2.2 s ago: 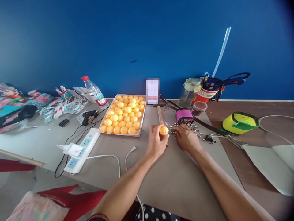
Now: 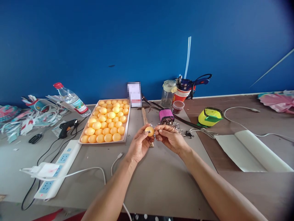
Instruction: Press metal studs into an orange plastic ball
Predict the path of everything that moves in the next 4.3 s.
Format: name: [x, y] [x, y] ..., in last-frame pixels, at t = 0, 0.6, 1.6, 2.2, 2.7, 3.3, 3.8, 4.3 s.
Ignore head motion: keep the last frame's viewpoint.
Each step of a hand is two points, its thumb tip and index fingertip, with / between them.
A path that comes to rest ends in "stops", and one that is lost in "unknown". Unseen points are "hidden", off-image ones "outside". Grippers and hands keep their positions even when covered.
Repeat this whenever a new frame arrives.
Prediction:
left hand: [148, 132]/[149, 126] [149, 133]/[150, 126] [151, 134]/[151, 125] [154, 135]/[152, 127] [153, 135]/[152, 127] [149, 132]/[149, 125] [151, 133]/[149, 124] [153, 135]/[147, 125]
right hand: [160, 131]/[157, 129] [157, 133]/[158, 134] [155, 133]/[156, 134] [155, 134]/[158, 133] [155, 134]/[159, 133] [162, 129]/[161, 127] [166, 131]/[163, 131] [166, 131]/[162, 129]

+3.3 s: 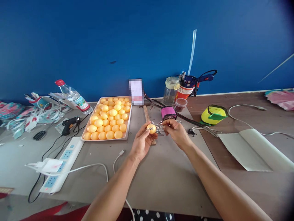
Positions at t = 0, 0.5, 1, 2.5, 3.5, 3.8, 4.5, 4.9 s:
orange plastic ball: [152, 129] [151, 129] [152, 129] [152, 128] [158, 132] [149, 127] [152, 127] [152, 127]
small metal stud: hidden hidden [164, 126] [157, 129] [159, 129] [160, 129] [158, 129] [157, 129]
left hand: [151, 130]/[151, 122] [153, 131]/[151, 122] [155, 132]/[149, 123] [154, 132]/[151, 125] [159, 136]/[154, 127] [148, 127]/[147, 122] [152, 131]/[149, 124] [154, 131]/[150, 124]
right hand: [164, 126]/[164, 125] [168, 129]/[165, 129] [168, 129]/[164, 127] [159, 130]/[159, 131] [157, 135]/[158, 136] [162, 128]/[163, 129] [160, 130]/[161, 131] [160, 130]/[160, 131]

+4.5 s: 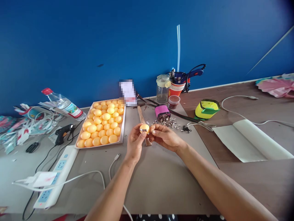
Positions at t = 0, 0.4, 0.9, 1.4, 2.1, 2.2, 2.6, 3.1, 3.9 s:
right hand: [153, 131]/[154, 132] [152, 131]/[153, 132] [151, 131]/[152, 133] [150, 132]/[152, 133] [149, 132]/[153, 132] [150, 131]/[154, 132] [151, 131]/[150, 125] [149, 135]/[144, 125] [148, 136]/[145, 125]

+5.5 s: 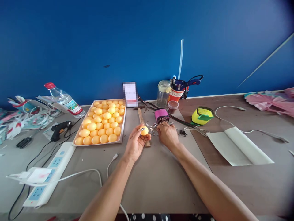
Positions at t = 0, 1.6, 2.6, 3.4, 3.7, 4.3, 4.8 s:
orange plastic ball: [144, 131] [145, 133] [143, 131] [143, 132] [138, 130] stops
left hand: [142, 130]/[143, 126] [144, 131]/[144, 127] [142, 129]/[142, 126] [141, 130]/[142, 126] [137, 128]/[137, 125] stops

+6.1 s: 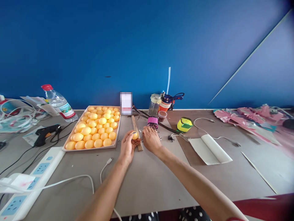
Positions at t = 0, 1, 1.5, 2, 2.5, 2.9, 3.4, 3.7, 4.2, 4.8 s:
orange plastic ball: [135, 136] [144, 139] [146, 138] [145, 138] [146, 137] stops
small metal stud: hidden [155, 133] [152, 138] [150, 139] stops
left hand: [134, 133]/[134, 131] [143, 137]/[144, 133] [145, 138]/[146, 133] [145, 139]/[145, 133] [147, 140]/[145, 134] [147, 140]/[145, 133] [148, 141]/[145, 135] [149, 141]/[145, 136] stops
right hand: [146, 134]/[144, 134] [157, 131]/[157, 133] [154, 138]/[153, 139] [153, 140]/[152, 140] [152, 140]/[152, 140] [152, 139]/[152, 140] [154, 140]/[153, 141] [152, 140]/[152, 141] [151, 141]/[151, 142] [151, 142]/[151, 142]

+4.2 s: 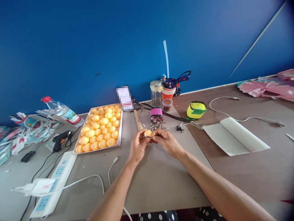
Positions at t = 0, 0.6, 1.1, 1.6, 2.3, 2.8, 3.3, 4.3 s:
left hand: [151, 138]/[147, 131] [152, 139]/[149, 132] [151, 138]/[148, 132] [147, 135]/[146, 131] [148, 136]/[144, 129] [145, 135]/[144, 129] [145, 135]/[145, 128] [144, 138]/[147, 128]
right hand: [152, 137]/[154, 138] [153, 138]/[154, 138] [153, 136]/[157, 135] [154, 137]/[155, 135] [157, 132]/[156, 129] [169, 129]/[166, 129] [170, 134]/[168, 136] [164, 133]/[162, 134]

